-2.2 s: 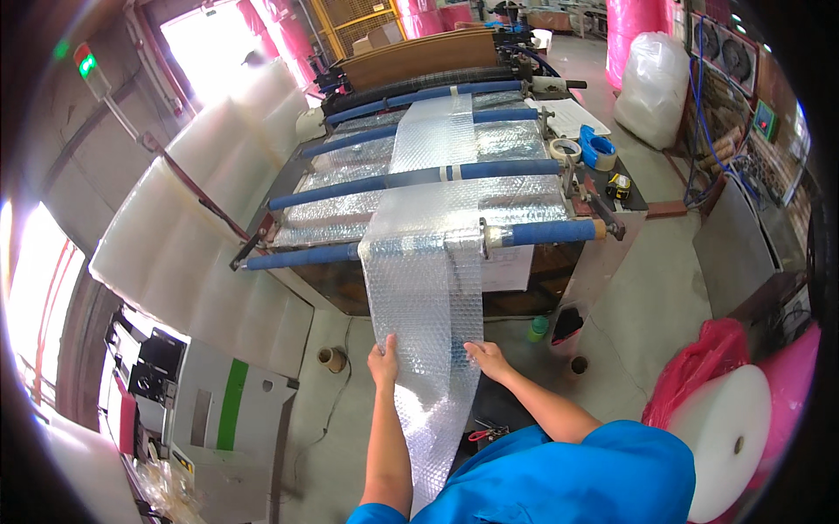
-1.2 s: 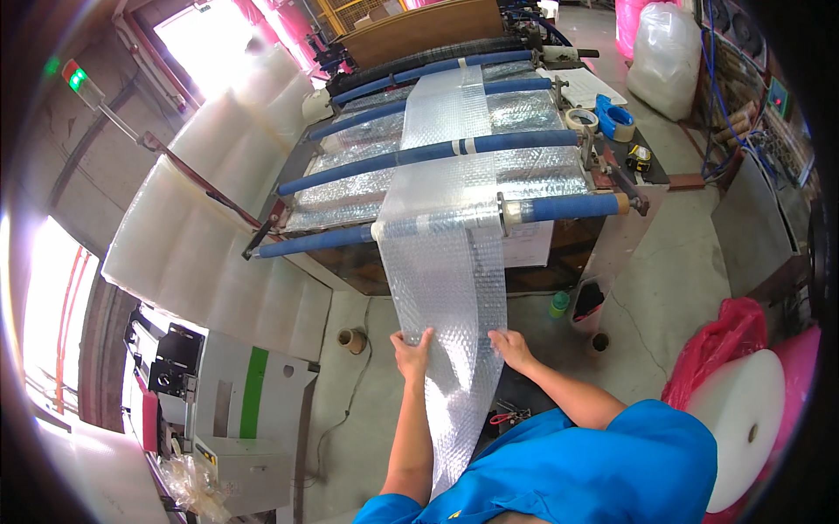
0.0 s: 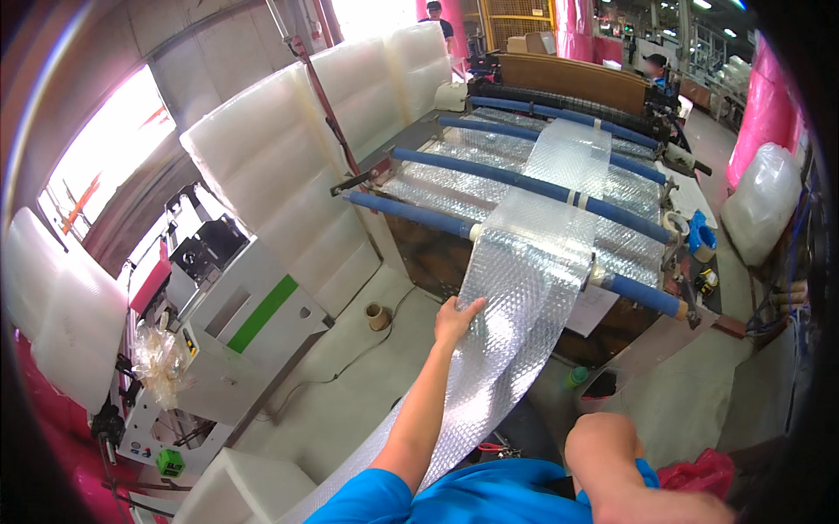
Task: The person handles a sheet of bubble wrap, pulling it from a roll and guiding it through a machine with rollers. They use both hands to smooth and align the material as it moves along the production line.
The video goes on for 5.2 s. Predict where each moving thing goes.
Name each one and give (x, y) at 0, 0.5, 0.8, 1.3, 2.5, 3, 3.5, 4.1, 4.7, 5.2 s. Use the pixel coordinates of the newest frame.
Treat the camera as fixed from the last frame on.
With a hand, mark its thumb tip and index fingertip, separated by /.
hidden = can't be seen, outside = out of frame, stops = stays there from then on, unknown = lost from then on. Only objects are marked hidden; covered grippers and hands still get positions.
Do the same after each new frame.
clear bubble wrap sheet: (511, 314) (525, 311) (512, 320) (499, 336) (495, 328) (494, 340) (498, 340) (494, 345) (506, 340) (510, 328)
left hand: (490, 301)/(469, 302) (497, 298)/(477, 301) (482, 320)/(460, 315) (466, 345)/(447, 341) (457, 334)/(440, 328) (453, 331)/(443, 336) (455, 328)/(447, 336) (439, 330)/(435, 342) (463, 320)/(457, 324) (490, 273)/(474, 264)

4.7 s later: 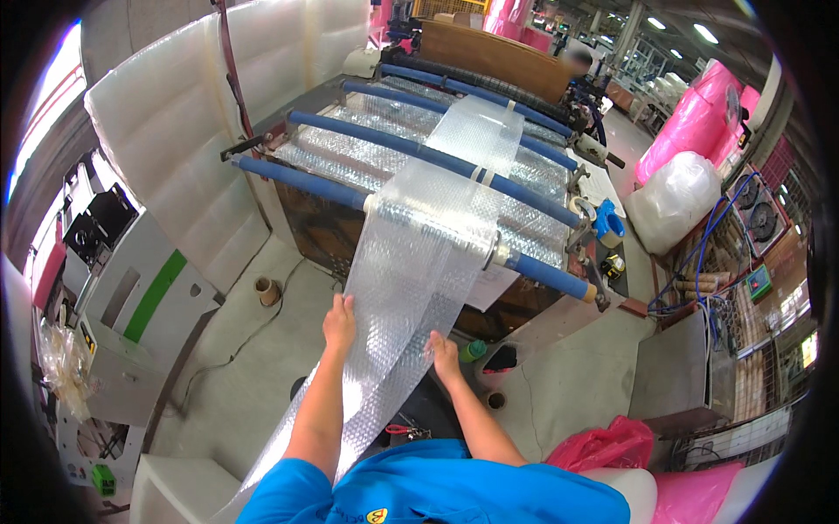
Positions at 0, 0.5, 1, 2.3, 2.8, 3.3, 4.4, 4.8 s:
clear bubble wrap sheet: (397, 317) (400, 306) (374, 329) (394, 314) (394, 314) (400, 300) (396, 310) (399, 309)
left hand: (351, 298)/(345, 303) (376, 249)/(359, 238) (321, 308)/(319, 310) (351, 306)/(345, 309) (350, 311)/(343, 312) (373, 239)/(361, 240) (356, 302)/(347, 308) (361, 298)/(354, 304)
right hand: (435, 332)/(428, 348) (456, 287)/(451, 296) (414, 367)/(407, 381) (424, 339)/(421, 343) (424, 343)/(421, 353) (453, 282)/(448, 297) (431, 332)/(427, 343) (433, 326)/(429, 339)

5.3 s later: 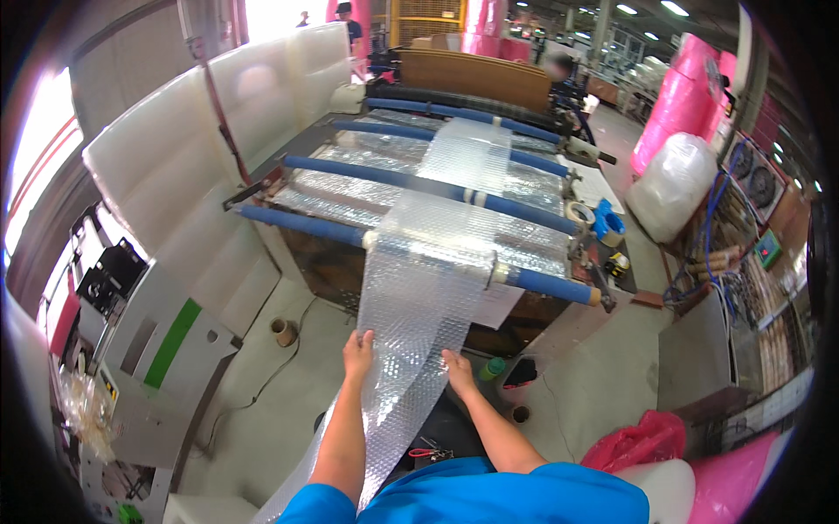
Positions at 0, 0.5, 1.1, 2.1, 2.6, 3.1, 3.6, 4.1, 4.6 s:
clear bubble wrap sheet: (409, 335) (393, 327) (399, 313) (401, 359) (409, 346) (408, 345) (411, 333) (408, 337) (391, 350)
left hand: (371, 333)/(367, 337) (360, 328)/(357, 328) (368, 268)/(354, 278) (347, 351)/(342, 361) (363, 341)/(358, 345) (363, 342)/(358, 346) (366, 314)/(361, 316) (378, 305)/(356, 308) (337, 323)/(328, 330)
right hand: (445, 352)/(441, 355) (432, 351)/(427, 363) (445, 287)/(439, 295) (437, 390)/(432, 402) (442, 364)/(439, 371) (441, 365)/(438, 371) (449, 342)/(445, 353) (447, 334)/(442, 339) (444, 371)/(438, 395)

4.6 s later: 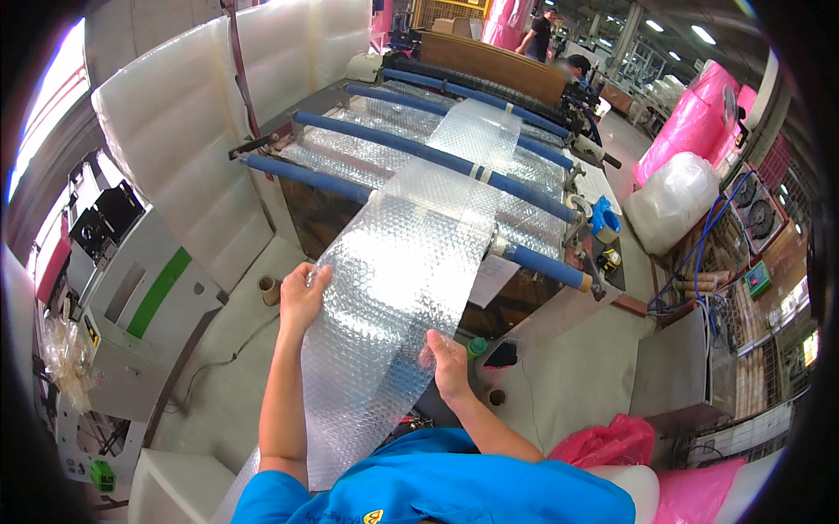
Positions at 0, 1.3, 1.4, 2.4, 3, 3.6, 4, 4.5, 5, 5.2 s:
clear bubble wrap sheet: (383, 308) (394, 302) (394, 303) (393, 299) (387, 311) (395, 304) (398, 305) (394, 308) (402, 292) (403, 290)
left hand: (331, 277)/(320, 284) (369, 302)/(347, 299) (369, 302)/(347, 299) (372, 284)/(353, 279) (345, 310)/(334, 305) (368, 304)/(351, 298) (369, 304)/(356, 296) (365, 309)/(353, 301) (384, 251)/(359, 250) (378, 258)/(353, 257)
right hand: (433, 334)/(424, 359) (428, 326)/(422, 339) (428, 325)/(422, 339) (436, 292)/(429, 295) (419, 349)/(406, 367) (423, 331)/(417, 338) (422, 333)/(418, 342) (420, 340)/(415, 350) (449, 279)/(442, 289) (452, 268)/(449, 270)

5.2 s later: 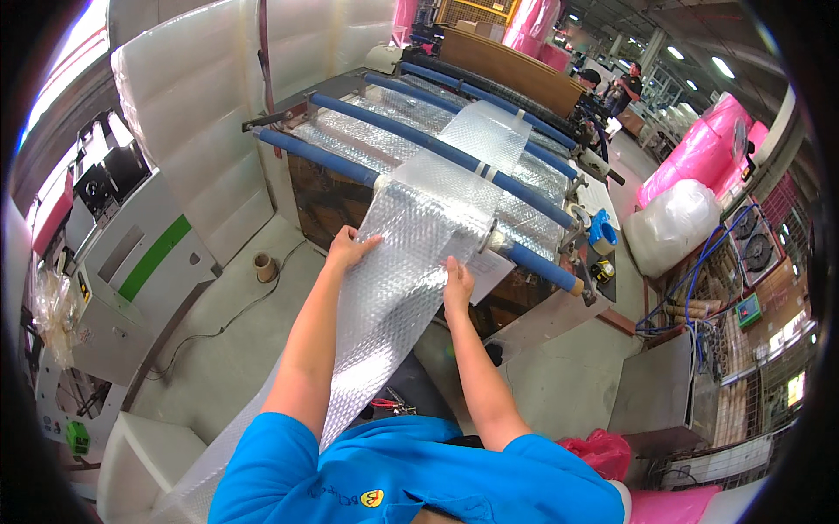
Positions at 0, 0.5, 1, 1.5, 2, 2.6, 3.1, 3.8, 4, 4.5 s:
clear bubble wrap sheet: (400, 275) (379, 293) (395, 286) (384, 296) (391, 294) (400, 288) (389, 287) (370, 305) (387, 302) (395, 294)
left hand: (379, 241)/(354, 238) (334, 246)/(327, 264) (347, 264)/(340, 269) (337, 268)/(330, 271) (360, 272)/(339, 275) (383, 238)/(361, 243) (371, 267)/(349, 259) (318, 282)/(316, 291) (341, 285)/(336, 288) (346, 285)/(341, 284)
right hand: (450, 259)/(446, 262) (418, 329)/(406, 349) (417, 322)/(410, 336) (415, 328)/(407, 343) (418, 327)/(411, 342) (440, 291)/(433, 305) (417, 302)/(415, 309) (405, 335)/(399, 350) (416, 325)/(414, 338) (418, 322)/(415, 337)

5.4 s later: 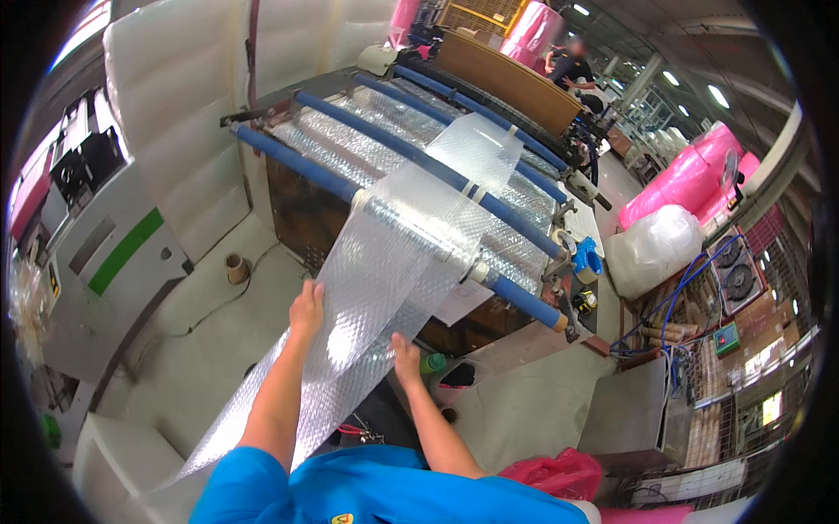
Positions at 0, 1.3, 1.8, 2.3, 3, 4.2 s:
clear bubble wrap sheet: (367, 308) (360, 322) (371, 313) (359, 310) (360, 289) (342, 326)
left hand: (320, 287)/(316, 287) (316, 296)/(311, 304) (318, 297)/(312, 295) (314, 296)/(308, 301) (315, 268)/(311, 267) (293, 295)/(286, 304)
right hand: (396, 337)/(389, 348) (398, 342)/(396, 354) (396, 339)/(394, 353) (389, 338)/(386, 346) (394, 316)/(386, 323) (377, 365)/(366, 379)

